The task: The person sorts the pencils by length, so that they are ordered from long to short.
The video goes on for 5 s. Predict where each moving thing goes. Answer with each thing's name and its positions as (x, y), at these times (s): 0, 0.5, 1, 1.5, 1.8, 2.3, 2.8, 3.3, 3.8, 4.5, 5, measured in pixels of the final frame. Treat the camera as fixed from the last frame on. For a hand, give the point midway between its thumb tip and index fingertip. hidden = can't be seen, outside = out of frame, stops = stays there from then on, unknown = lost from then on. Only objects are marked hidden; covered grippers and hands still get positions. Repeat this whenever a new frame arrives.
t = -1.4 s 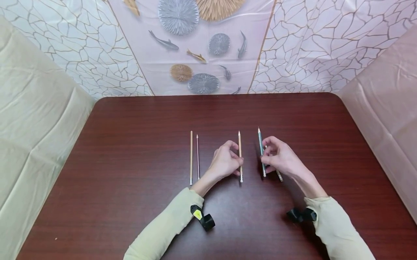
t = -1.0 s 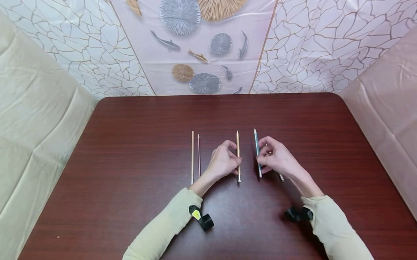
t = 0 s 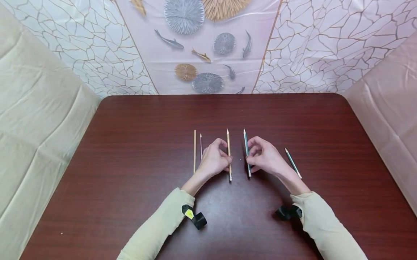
longer yellow pencil: (229, 155) (221, 155) (216, 155) (214, 157) (213, 156) (211, 157) stops
longer teal pencil: (247, 152) (243, 152) (241, 153) (239, 154) (237, 154) (234, 155) (232, 156) (231, 156) (231, 157) (228, 158) (223, 158)
left hand: (234, 153) (225, 153) (220, 153) (218, 154) (217, 154) (215, 155) (214, 156) (214, 159) stops
right hand: (252, 154) (249, 155) (246, 155) (243, 155) (242, 156) (239, 157) (237, 158) (237, 158) (236, 158) (233, 159) (228, 160)

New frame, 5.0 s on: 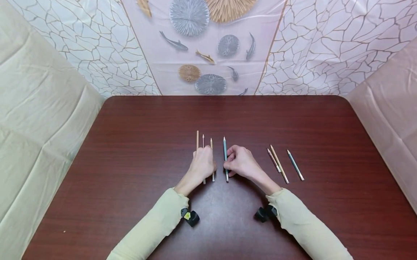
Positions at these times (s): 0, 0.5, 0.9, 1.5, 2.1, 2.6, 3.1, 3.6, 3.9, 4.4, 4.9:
left hand: (216, 160) (216, 160) (216, 160) (216, 161) (216, 161) (216, 160) (216, 160) (218, 158) (223, 157) (233, 152) (244, 152)
right hand: (231, 160) (227, 161) (225, 160) (225, 160) (224, 161) (224, 161) (223, 160) (225, 159) (229, 159) (241, 156) (254, 154)

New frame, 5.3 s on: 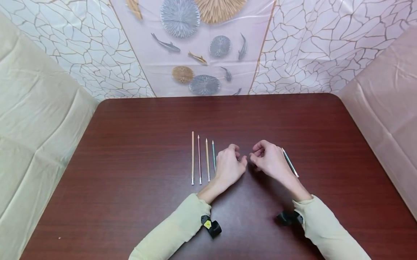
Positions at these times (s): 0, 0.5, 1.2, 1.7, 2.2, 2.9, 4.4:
left hand: (246, 153) (251, 154) (267, 157) (279, 159) stops
right hand: (257, 153) (269, 155) (283, 156) (289, 156) (291, 157) (292, 158) (298, 157)

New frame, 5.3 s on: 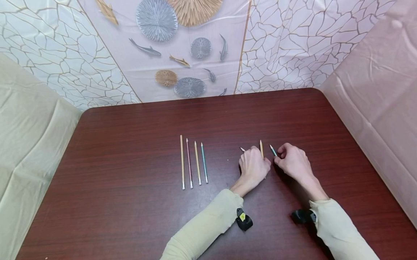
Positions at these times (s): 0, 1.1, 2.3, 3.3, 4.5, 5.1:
shorter yellow pencil: (263, 160) (262, 159) (260, 158) (245, 157) (226, 157) (218, 159)
shorter teal pencil: (278, 159) (279, 158) (276, 157) (268, 156) (246, 158) (236, 158)
left hand: (266, 157) (266, 156) (262, 154) (249, 154) (229, 152) (222, 153)
right hand: (280, 155) (281, 156) (279, 155) (272, 154) (249, 153) (239, 154)

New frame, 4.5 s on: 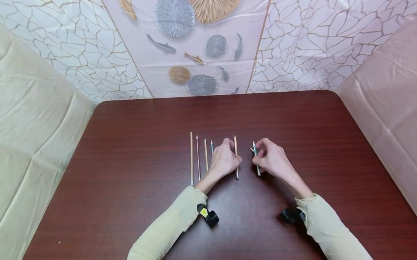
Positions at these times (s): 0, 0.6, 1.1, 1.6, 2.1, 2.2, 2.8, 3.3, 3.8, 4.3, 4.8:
shorter yellow pencil: (237, 156) (229, 158) (225, 158) (222, 159) stops
shorter teal pencil: (257, 158) (247, 159) (243, 160) (240, 161) (240, 161) (240, 161) (240, 161) (238, 161) (234, 162) stops
left hand: (239, 151) (232, 152) (228, 154) (225, 155) stops
right hand: (261, 154) (250, 154) (246, 156) (244, 157) (244, 156) (244, 156) (243, 157) (242, 157) (238, 159) stops

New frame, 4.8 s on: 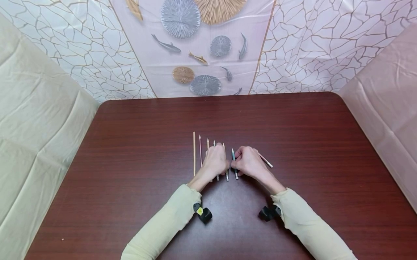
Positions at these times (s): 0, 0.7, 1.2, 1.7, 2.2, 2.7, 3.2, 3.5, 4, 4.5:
left hand: (228, 158) (228, 158) (228, 158) (228, 158) (229, 157) (223, 152) (207, 154) (201, 153) (199, 151) (198, 150)
right hand: (238, 161) (239, 161) (238, 160) (238, 160) (238, 160) (257, 150) (267, 151) (266, 151) (264, 152) (263, 154)

